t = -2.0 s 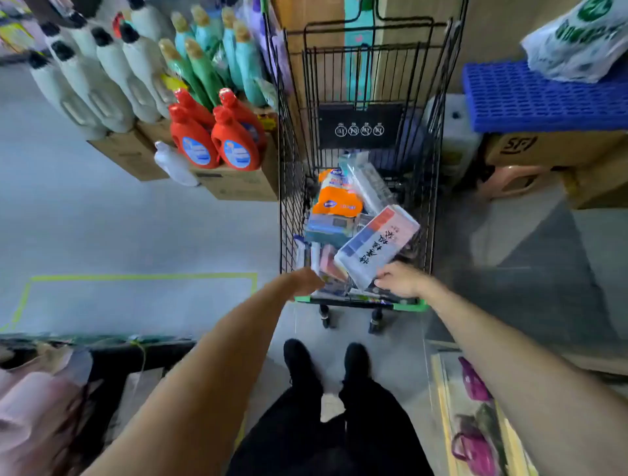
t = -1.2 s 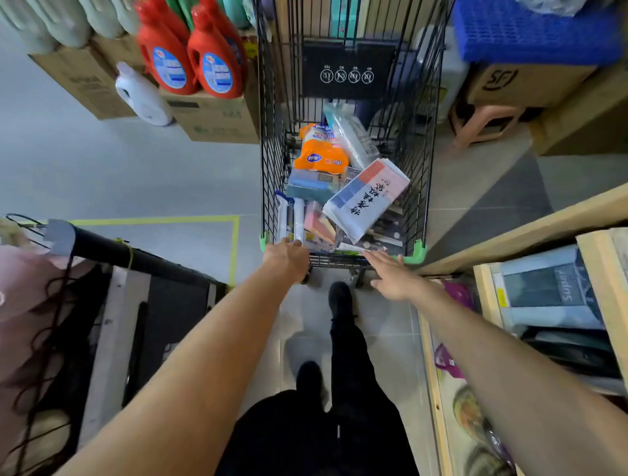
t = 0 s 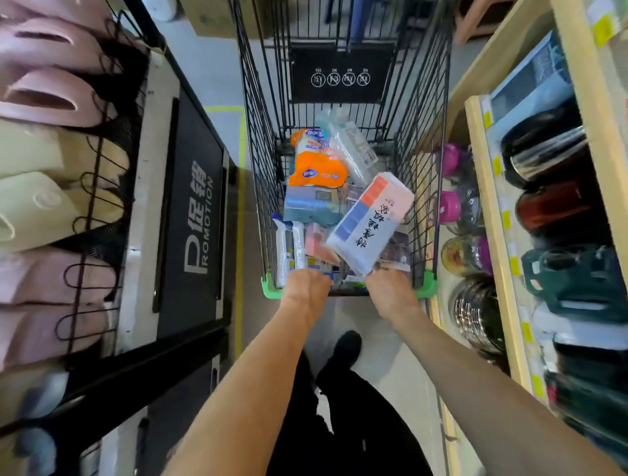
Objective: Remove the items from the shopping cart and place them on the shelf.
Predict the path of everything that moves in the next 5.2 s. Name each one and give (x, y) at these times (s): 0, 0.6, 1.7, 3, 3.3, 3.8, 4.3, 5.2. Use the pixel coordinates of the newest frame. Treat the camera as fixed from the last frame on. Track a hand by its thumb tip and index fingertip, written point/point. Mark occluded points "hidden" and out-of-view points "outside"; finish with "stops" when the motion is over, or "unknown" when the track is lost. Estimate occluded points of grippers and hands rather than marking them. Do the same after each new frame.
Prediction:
black wire shopping cart: (343, 152) (332, 262) (375, 234) stops
orange pack of paper cups: (316, 159) (316, 159) (329, 286) (366, 256) (481, 289) outside outside outside
clear pack of plastic cups: (351, 147) (351, 147) (356, 269) (483, 333) (620, 469) outside outside outside
left hand: (306, 290)/(312, 291) (328, 428)/(311, 399) (322, 301)/(323, 271) (356, 316)/(344, 270) (437, 364)/(445, 314) outside outside outside
right hand: (387, 285)/(377, 282) (373, 421)/(384, 418) (350, 292)/(374, 274) (508, 360)/(490, 327) outside/(592, 469) outside outside outside

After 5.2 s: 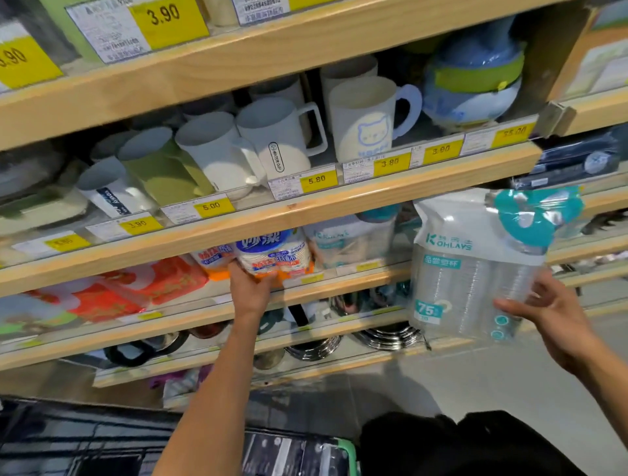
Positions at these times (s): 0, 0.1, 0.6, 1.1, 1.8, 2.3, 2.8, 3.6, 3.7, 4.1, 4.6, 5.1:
black wire shopping cart: (118, 447) (118, 447) (118, 447) (118, 447) (118, 447) outside outside outside outside outside outside outside
clear pack of plastic cups: (481, 263) (480, 257) (455, 243) (428, 225) (433, 225) (424, 213) stops
left hand: (277, 272)/(251, 260) (275, 270)/(241, 261) (444, 275)/(418, 253) (416, 237)/(397, 226) (412, 240)/(396, 230) outside outside outside outside outside outside outside
right hand: (496, 306)/(500, 273) (494, 295)/(502, 264) (488, 259)/(486, 231) (464, 209)/(470, 194) (455, 266)/(452, 234) (394, 448)/(384, 455) outside outside outside outside outside outside

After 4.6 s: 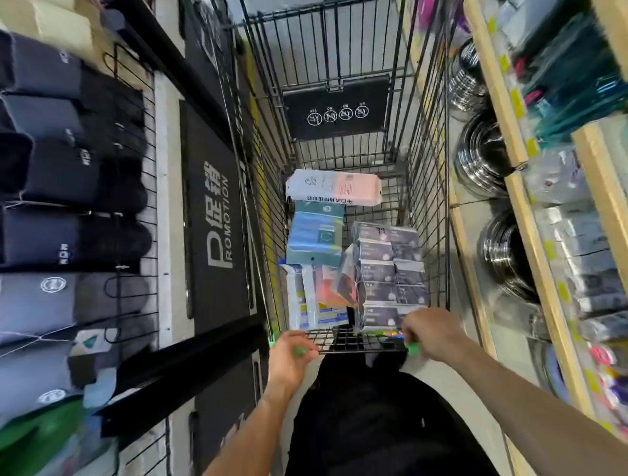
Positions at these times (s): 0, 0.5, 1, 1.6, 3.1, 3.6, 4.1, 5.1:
white and pink trash bag pack: (334, 186) (334, 186) (331, 207) (345, 200) outside outside outside hidden
teal and blue trash bag pack: (316, 234) (316, 234) (318, 248) (331, 249) outside outside outside outside
left hand: (311, 356)/(312, 351) (318, 251)/(319, 257) (317, 233)/(306, 236) (328, 242)/(310, 236) outside outside outside outside
right hand: (428, 345)/(412, 338) (361, 290)/(362, 291) (372, 214)/(373, 217) (363, 225)/(371, 220) outside outside outside outside

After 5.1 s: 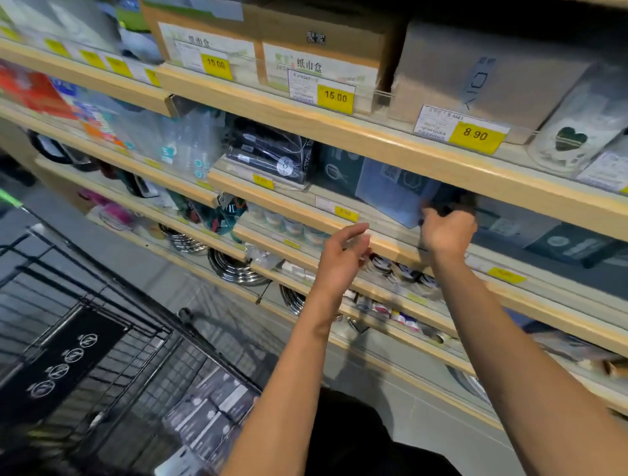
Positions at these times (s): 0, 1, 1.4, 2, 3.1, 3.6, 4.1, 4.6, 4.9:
black wire shopping cart: (103, 378) (103, 378) (103, 378) (103, 378) (103, 378) (103, 378) (103, 378) (72, 457) (108, 458)
teal and blue trash bag pack: (383, 184) hidden hidden (369, 187) stops
gray multipack of trash bag rolls: (211, 414) (221, 430) (211, 431) (216, 412) (542, 261) (509, 243) (469, 229) stops
left hand: (368, 237)/(370, 225) (241, 462)/outside (211, 447)/(212, 452) (138, 427)/(153, 437) (518, 237)/(475, 219) (461, 221)/(443, 226) (214, 388)/(213, 381) outside outside
right hand: (427, 205)/(433, 217) (259, 456)/(259, 457) (236, 448)/(256, 452) (231, 419)/(241, 400) outside (606, 266)/(621, 277) (344, 319)/(342, 318) (257, 412)/(260, 399) (265, 401)/(266, 409)

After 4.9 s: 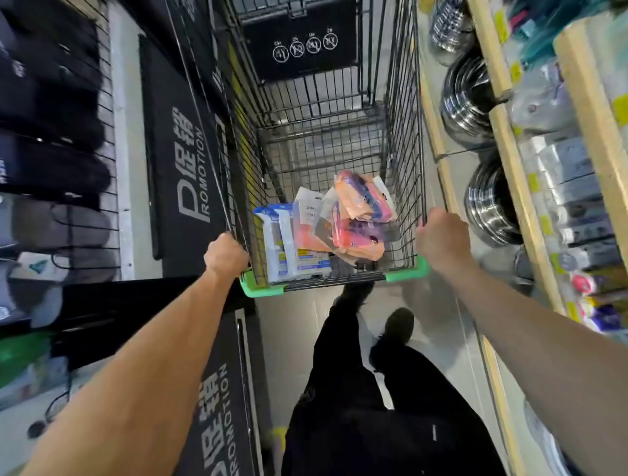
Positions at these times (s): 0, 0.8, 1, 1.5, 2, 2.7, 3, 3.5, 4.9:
black wire shopping cart: (319, 133) (338, 250) (354, 308) (384, 457) (463, 448) stops
peach packs of colorful trash bags: (361, 211) (361, 211) (361, 211) (361, 211) outside outside outside outside hidden
left hand: (238, 254)/(233, 248) (252, 381)/(248, 372) (258, 441)/(254, 428) outside outside outside outside outside outside
right hand: (432, 226)/(427, 233) (444, 404)/(454, 405) (458, 473)/(468, 475) outside outside outside outside outside unknown

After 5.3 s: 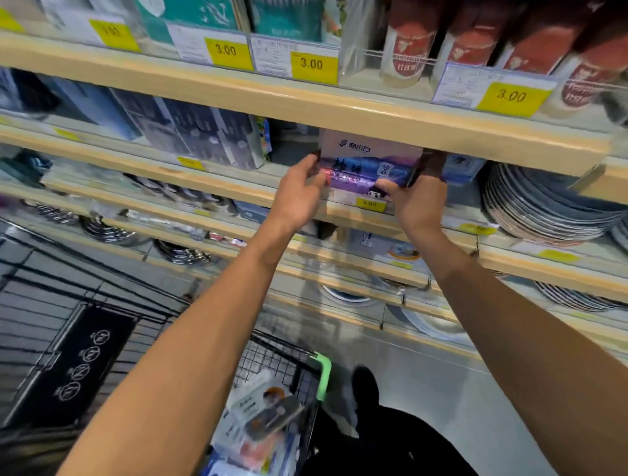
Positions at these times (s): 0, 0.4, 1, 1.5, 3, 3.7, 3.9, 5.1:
gray and white trash bag packs: (263, 412) (263, 412) (263, 412) (251, 402) (293, 233) (294, 159) (278, 157) (268, 140)
left hand: (324, 175)/(330, 162) (242, 247)/(250, 243) (204, 445)/(209, 448) (228, 435)/(225, 438) (242, 226)/(234, 220) (240, 142)/(237, 150) (225, 142)/(220, 159) (235, 178)/(241, 155)
right hand: (379, 177)/(409, 182) (313, 239)/(328, 240) (256, 396)/(263, 396) (263, 396)/(273, 396) (308, 250)/(313, 227) (292, 167)/(313, 163) (283, 165)/(307, 163) (288, 172)/(287, 168)

